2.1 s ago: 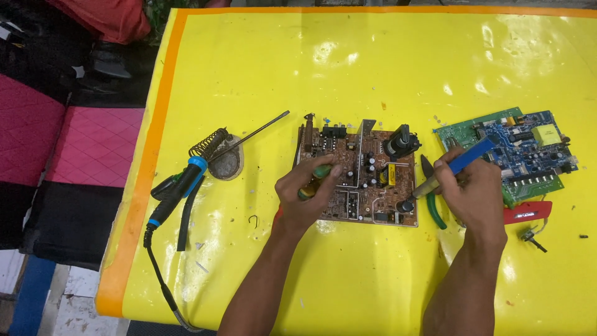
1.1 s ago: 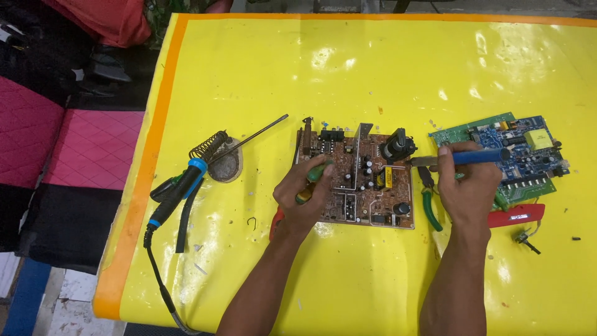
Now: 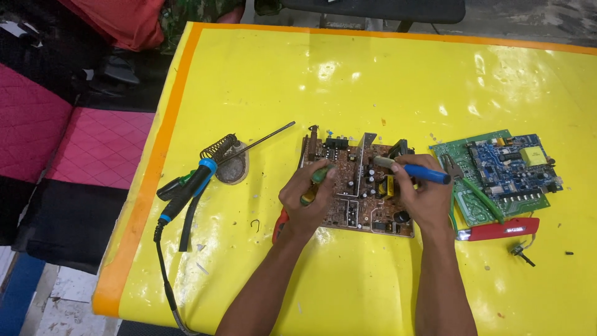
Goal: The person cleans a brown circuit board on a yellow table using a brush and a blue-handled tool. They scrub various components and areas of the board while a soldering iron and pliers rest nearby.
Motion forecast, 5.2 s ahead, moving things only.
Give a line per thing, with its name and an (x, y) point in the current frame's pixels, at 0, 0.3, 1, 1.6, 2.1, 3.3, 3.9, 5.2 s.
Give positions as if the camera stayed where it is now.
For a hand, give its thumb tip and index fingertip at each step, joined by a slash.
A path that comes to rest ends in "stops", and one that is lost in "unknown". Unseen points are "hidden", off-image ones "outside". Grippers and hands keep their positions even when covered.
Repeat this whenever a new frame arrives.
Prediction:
blue-handled brush: (410, 169) (406, 171) (402, 169) (415, 171) (413, 170) (431, 174) (372, 180) (368, 186)
green and yellow screwdriver: (314, 185) (319, 186) (317, 185) (317, 187) (321, 188) (313, 182) (301, 181) (295, 175)
left hand: (332, 172)/(325, 160) (339, 176)/(331, 163) (336, 173)/(329, 163) (336, 174)/(329, 162) (341, 176)/(334, 163) (335, 170)/(328, 160) (317, 164)/(312, 155) (314, 161)/(306, 151)
right hand: (396, 163)/(398, 160) (392, 163)/(393, 161) (387, 163)/(390, 159) (399, 163)/(403, 164) (400, 161)/(400, 162) (417, 161)/(415, 165) (355, 175)/(361, 169) (352, 182)/(354, 177)

